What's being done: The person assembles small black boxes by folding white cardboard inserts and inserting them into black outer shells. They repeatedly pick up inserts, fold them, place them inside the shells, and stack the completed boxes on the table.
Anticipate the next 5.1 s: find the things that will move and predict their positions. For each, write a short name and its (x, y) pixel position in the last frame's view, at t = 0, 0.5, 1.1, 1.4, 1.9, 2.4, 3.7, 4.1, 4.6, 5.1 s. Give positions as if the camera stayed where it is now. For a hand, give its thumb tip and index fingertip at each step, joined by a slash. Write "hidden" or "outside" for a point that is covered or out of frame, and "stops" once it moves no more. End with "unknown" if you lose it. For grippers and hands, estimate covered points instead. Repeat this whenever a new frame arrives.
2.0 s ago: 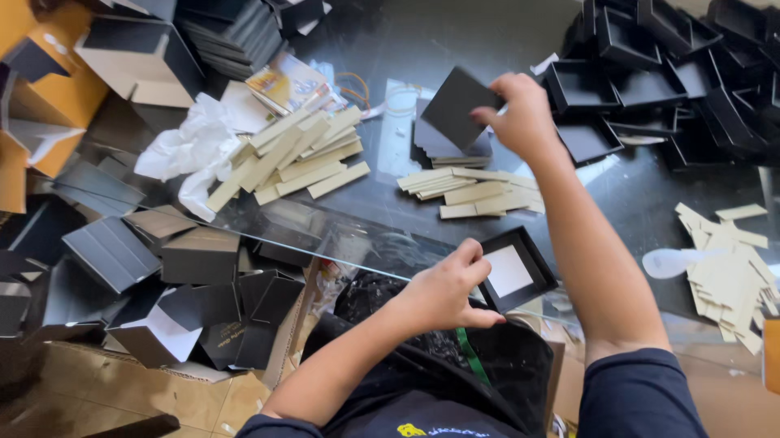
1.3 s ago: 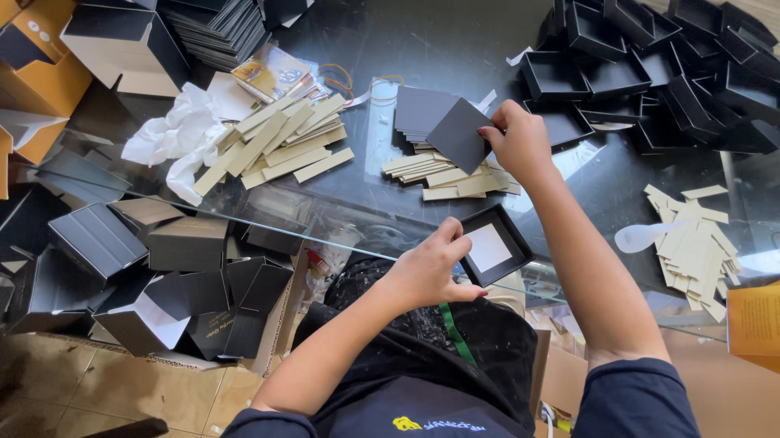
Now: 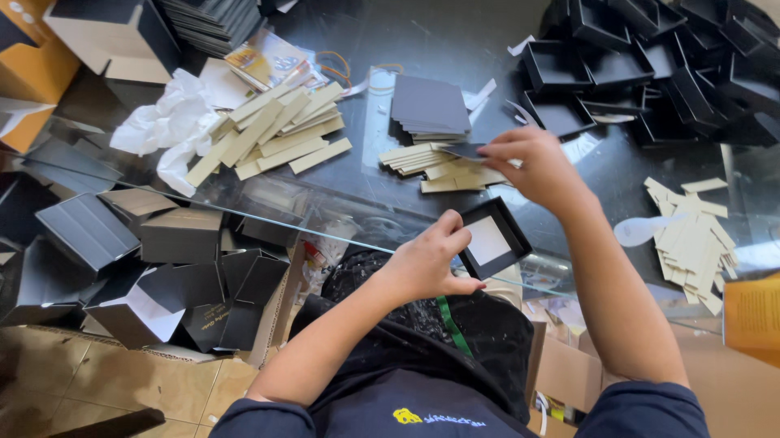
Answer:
black square card: (467, 151) (501, 141) (488, 198) (521, 209) (546, 194) (495, 235) (489, 234) (525, 251) (500, 242) (487, 241)
black square card: hidden (481, 162) (542, 191) stops
right hand: (484, 162)/(481, 155) (519, 159)/(507, 151) (499, 210)/(524, 177) (549, 212)/(556, 193) (570, 200)/(565, 196) (524, 230)/(515, 228) (499, 242)/(494, 204) (542, 218)/(539, 216) (520, 213)/(515, 205) (505, 233)/(504, 203)

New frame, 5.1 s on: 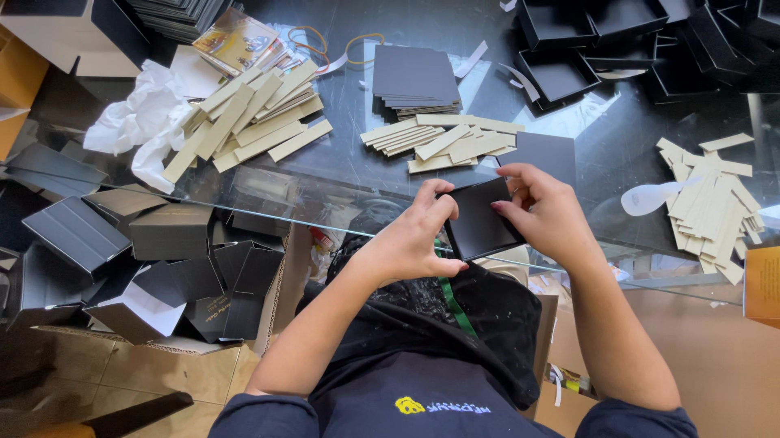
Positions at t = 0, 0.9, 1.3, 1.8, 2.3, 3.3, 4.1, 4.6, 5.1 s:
small black box tray: (480, 220) (485, 228) (485, 226) (485, 226) (485, 226) (494, 226) (493, 216) (497, 215) (493, 208)
left hand: (455, 268)/(451, 223) (453, 212)/(480, 192) (455, 207)/(479, 192) (458, 210)/(476, 199) (460, 209)/(473, 198) (459, 229)/(464, 199) (471, 231)/(474, 219) (476, 218)/(476, 198) (459, 203)/(481, 179)
right hand: (503, 208)/(500, 176) (507, 226)/(498, 199) (518, 234)/(499, 195) (516, 231)/(491, 190) (514, 228)/(491, 193) (519, 236)/(512, 213) (496, 227)/(486, 203) (514, 219)/(501, 197) (497, 223)/(509, 208)

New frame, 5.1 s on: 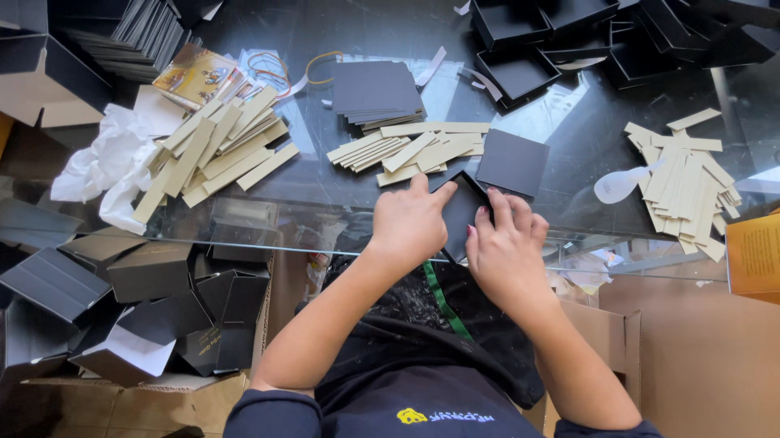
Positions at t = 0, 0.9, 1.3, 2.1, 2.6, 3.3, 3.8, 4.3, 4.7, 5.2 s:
small black box tray: (463, 217) (468, 213) (468, 211) (496, 16) stops
black box blank with white inside: (49, 79) (49, 79) (49, 79) (49, 79) (49, 79) (280, 81) (427, 221) (432, 230) (434, 230) (438, 227)
left hand: (431, 214)/(451, 187) (438, 223)/(442, 184) (435, 223)/(440, 186) (435, 214)/(433, 186) (62, 89)/outside (254, 164)/(248, 92) (395, 218)/(400, 192) (391, 200)/(392, 197) (385, 215)/(378, 212) (397, 198)/(405, 193)
right hand: (471, 230)/(481, 214) (496, 227)/(492, 201) (474, 251)/(484, 229) (471, 48)/(473, 25) (424, 126)/(422, 97) (424, 98)/(414, 82) (426, 179)/(420, 183) (427, 204)/(425, 197) (453, 204)/(447, 190) (443, 193)/(430, 187)

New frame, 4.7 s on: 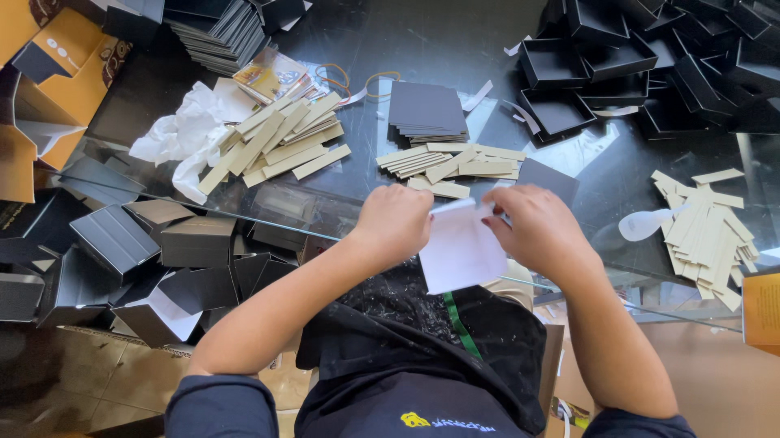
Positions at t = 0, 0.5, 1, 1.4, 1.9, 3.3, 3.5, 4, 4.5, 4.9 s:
black box blank with white inside: (462, 247) (466, 244) (470, 250) (467, 245) (473, 245) (473, 263) (473, 269) (481, 266) stops
left hand: (424, 222)/(418, 219) (439, 207)/(448, 204) (446, 220)/(443, 211) (437, 219)/(436, 219) (433, 229)/(435, 214) (449, 214)/(449, 218) (450, 226)/(450, 228) (464, 233)/(470, 203) (462, 223)/(458, 227) (461, 226)/(455, 232)
right hand: (491, 220)/(486, 206) (482, 208)/(472, 201) (480, 219)/(479, 214) (492, 234)/(483, 228) (491, 231)/(480, 199) (494, 229)/(492, 220) (494, 237)/(491, 241) (497, 223)/(481, 215) (490, 232)/(488, 227) (501, 232)/(507, 237)

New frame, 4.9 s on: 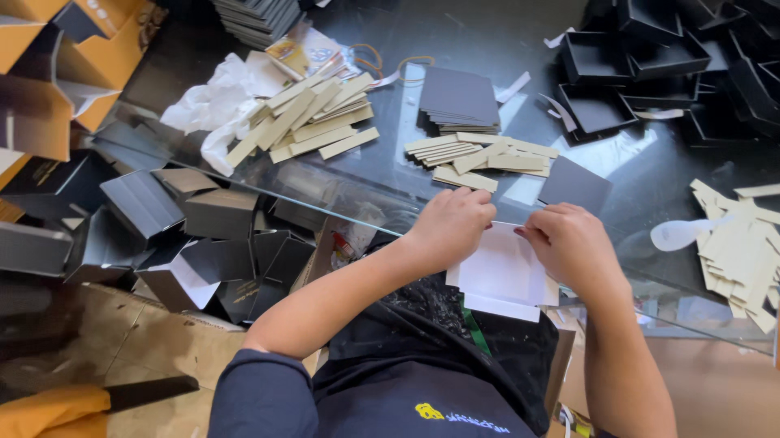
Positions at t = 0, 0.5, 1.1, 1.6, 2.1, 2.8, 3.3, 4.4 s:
stack of white square cards: hidden hidden hidden (322, 52) outside (528, 223) (474, 201) (373, 171)
white square card: hidden hidden hidden hidden hidden hidden (514, 207) (495, 259)
colorful printed card packet: (305, 56) (305, 56) (327, 52) (336, 58) (322, 53) stops
left hand: (486, 222)/(479, 227) (318, 50)/(308, 41) (321, 63)/(306, 60) (322, 57)/(316, 59) outside (482, 239)/(504, 173) (444, 223)/(465, 165) (459, 261)/(465, 223)
right hand: (527, 231)/(533, 237) (587, 182)/(582, 182) (559, 199)/(552, 201) (556, 201)/(548, 201) (583, 194)/(576, 193) (549, 223)/(543, 215) (532, 207)/(533, 215) (511, 260)/(541, 213)

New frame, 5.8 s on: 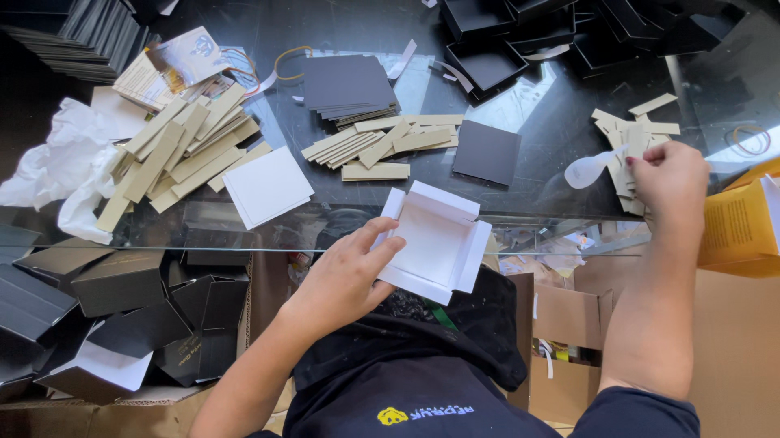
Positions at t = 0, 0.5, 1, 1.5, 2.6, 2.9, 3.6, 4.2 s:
black box blank with white inside: (430, 241) (441, 238) (424, 223) (425, 221) (409, 219) (415, 221) (412, 221) (409, 213)
white square card: (429, 243) (439, 243) (425, 227) (423, 225) (408, 223) (414, 225) (413, 227) (410, 218)
beige cardboard strip: (636, 146) (669, 130) (418, 249) hidden hidden hidden hidden hidden
beige cardboard strip: hidden hidden hidden hidden (634, 164) (676, 122) (414, 189) (424, 184)
left hand: (387, 277)/(396, 247) (401, 281)/(416, 231) (386, 262)/(415, 216) (391, 265)/(412, 257) (378, 266)/(385, 260) (375, 260)/(387, 257) (377, 259)/(397, 243) (410, 270)/(395, 248)
right hand: (631, 159)/(638, 166) (674, 141)/(669, 146) (451, 249)/(447, 251) (434, 260)/(442, 259) (648, 193)/(635, 191) (674, 161)/(678, 151) (439, 199)/(438, 189) (434, 202)/(438, 160)

